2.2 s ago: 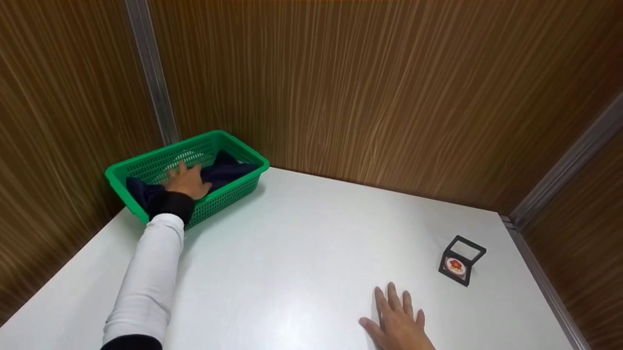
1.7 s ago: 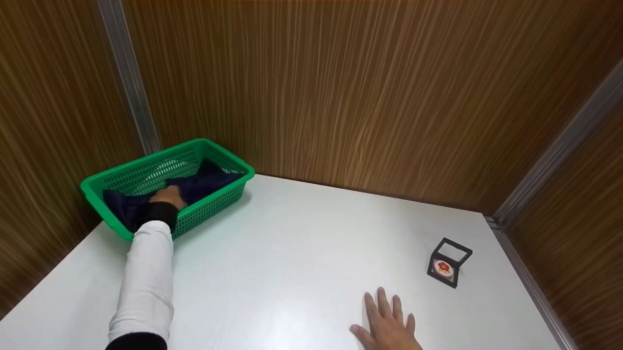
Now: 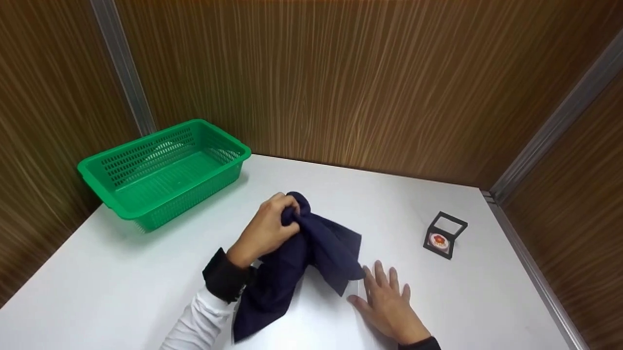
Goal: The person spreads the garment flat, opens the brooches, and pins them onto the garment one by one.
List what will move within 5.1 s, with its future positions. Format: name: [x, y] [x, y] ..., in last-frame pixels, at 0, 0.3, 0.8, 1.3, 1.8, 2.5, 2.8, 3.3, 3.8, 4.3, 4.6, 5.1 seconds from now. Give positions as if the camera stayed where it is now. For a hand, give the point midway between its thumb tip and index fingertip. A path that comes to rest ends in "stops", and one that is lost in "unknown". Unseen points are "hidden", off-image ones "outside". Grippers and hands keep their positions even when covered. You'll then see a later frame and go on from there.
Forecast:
navy shirt with yellow buttons: hidden [303, 264] [298, 260] [304, 259] [300, 263] [293, 254] [294, 255] [299, 259] [292, 256] [295, 259] [298, 260] [302, 266]

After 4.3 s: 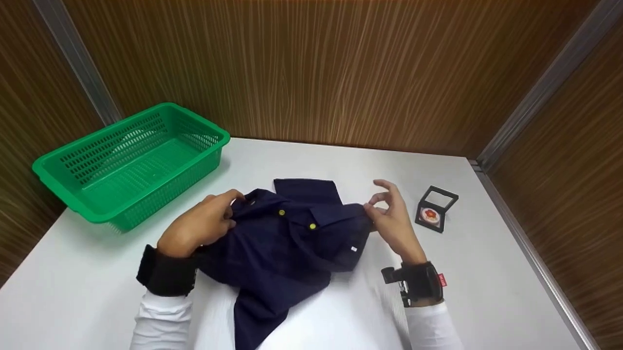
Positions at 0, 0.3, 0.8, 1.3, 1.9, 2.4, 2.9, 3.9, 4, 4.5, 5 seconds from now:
navy shirt with yellow buttons: [286, 249] [290, 250] [294, 256] [286, 255] [294, 260] [307, 270] [305, 271] [302, 271] [300, 273] [302, 277] [305, 277]
left hand: [247, 210] [252, 213] [282, 226] [250, 323] [283, 341] unknown
right hand: [373, 193] [371, 202] [360, 218] [321, 235] [336, 237] [344, 235] [340, 226] [341, 232] [342, 232] [349, 238] [357, 228]

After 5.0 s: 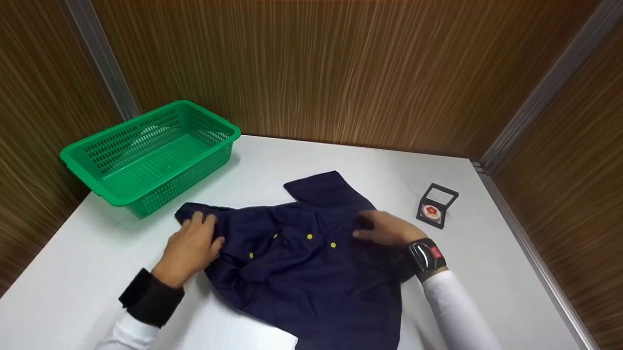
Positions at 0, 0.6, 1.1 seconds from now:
left hand: [222, 228] [229, 247] [230, 249]
right hand: [359, 221] [339, 174] [337, 175]

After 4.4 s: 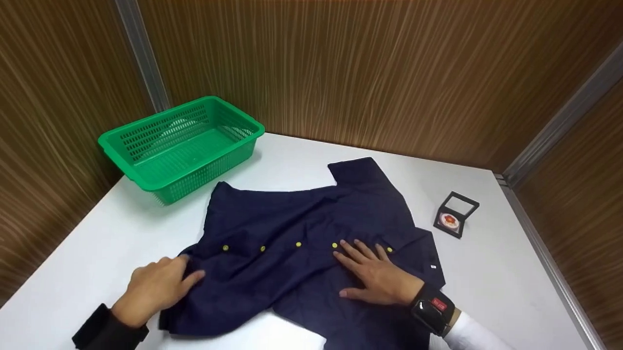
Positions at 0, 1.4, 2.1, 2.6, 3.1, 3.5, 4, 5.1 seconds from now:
right hand: [343, 270] [371, 258] [395, 233] [400, 238] [416, 230] [411, 240] [401, 239] [367, 262]

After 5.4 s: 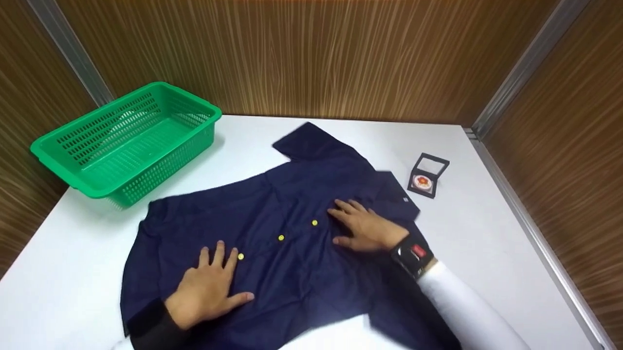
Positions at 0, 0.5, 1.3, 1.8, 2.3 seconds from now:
left hand: [250, 270] [255, 279] [250, 273] [268, 291] unknown
right hand: [335, 223] [343, 205] [340, 215] [328, 201] unknown

